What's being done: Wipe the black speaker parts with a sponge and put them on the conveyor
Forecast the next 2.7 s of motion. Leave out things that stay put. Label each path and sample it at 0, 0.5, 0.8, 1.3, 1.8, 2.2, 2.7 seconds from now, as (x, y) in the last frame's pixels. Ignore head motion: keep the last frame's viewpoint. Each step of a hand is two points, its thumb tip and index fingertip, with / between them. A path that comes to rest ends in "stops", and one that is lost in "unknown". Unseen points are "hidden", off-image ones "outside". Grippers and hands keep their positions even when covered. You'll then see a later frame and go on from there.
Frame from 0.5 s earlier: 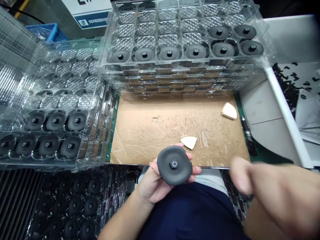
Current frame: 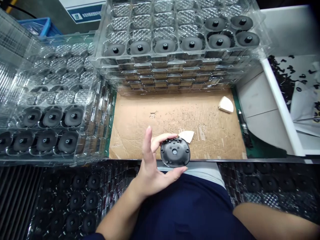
black oval speaker part: (175, 153) (175, 159) (177, 165) (184, 167) (187, 161) (185, 158) (212, 169)
left hand: (181, 168)/(149, 126) (186, 179)/(158, 127) (188, 186)/(173, 131) (196, 197)/(182, 134) (195, 186)/(177, 132) (191, 172)/(175, 132) (220, 173)/(207, 152)

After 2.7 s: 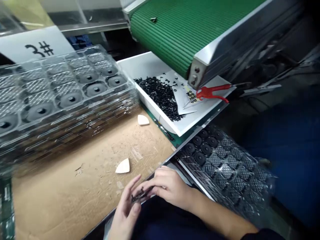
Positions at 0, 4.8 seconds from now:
left hand: (137, 199)/(138, 177) outside/(74, 225)
right hand: (145, 192)/(143, 190) outside

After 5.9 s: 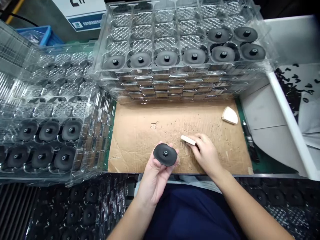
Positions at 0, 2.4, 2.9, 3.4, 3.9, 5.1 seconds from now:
black oval speaker part: (165, 154) (175, 189) (172, 170) (171, 176) (170, 190) (188, 205)
white wedge sponge: (188, 140) hidden (193, 160) (179, 196) (168, 179) (181, 197)
left hand: (157, 157)/(162, 144) (173, 188)/(177, 165) (164, 177)/(171, 155) (178, 184)/(174, 159) (178, 200)/(179, 174) (193, 208)/(195, 175)
right hand: (190, 145)/(186, 138) (177, 175)/(158, 181) (189, 165)/(189, 155) (177, 189)/(165, 186) (183, 195)/(167, 182) (213, 191)/(194, 184)

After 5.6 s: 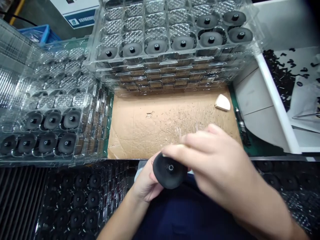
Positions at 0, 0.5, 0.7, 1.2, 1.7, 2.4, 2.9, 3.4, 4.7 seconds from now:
black oval speaker part: (165, 163) (160, 155) (157, 152) (155, 152) (159, 159) hidden hidden (156, 156) hidden
white wedge sponge: (161, 150) (160, 141) (160, 149) (159, 171) (161, 146) (157, 154) (162, 150) (165, 146) (145, 164)
right hand: (170, 160)/(155, 162) (172, 144)/(158, 145) (178, 143)/(173, 141) (156, 161)/(145, 159) (179, 146)/(162, 148) (189, 154)/(170, 148) (175, 149)/(156, 148) (174, 148)/(157, 141) (166, 171)/(149, 162)

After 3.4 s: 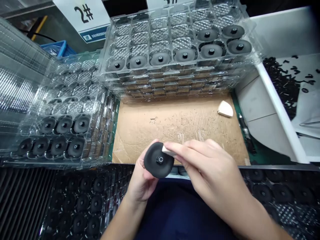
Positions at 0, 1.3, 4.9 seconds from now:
white wedge sponge: (168, 150) (149, 167) hidden
right hand: (176, 152)/(160, 145) (168, 174)/(152, 165) (178, 173)/(157, 174)

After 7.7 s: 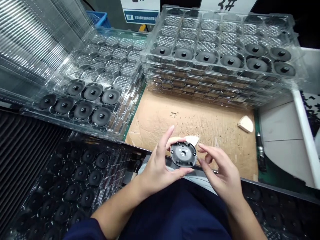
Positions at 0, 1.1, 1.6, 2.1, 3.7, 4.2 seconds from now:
black oval speaker part: (183, 154) outside outside outside hidden hidden
left hand: (191, 172)/(172, 127) outside outside outside unknown
right hand: (200, 160)/(195, 147) (165, 170)/(165, 163) unknown

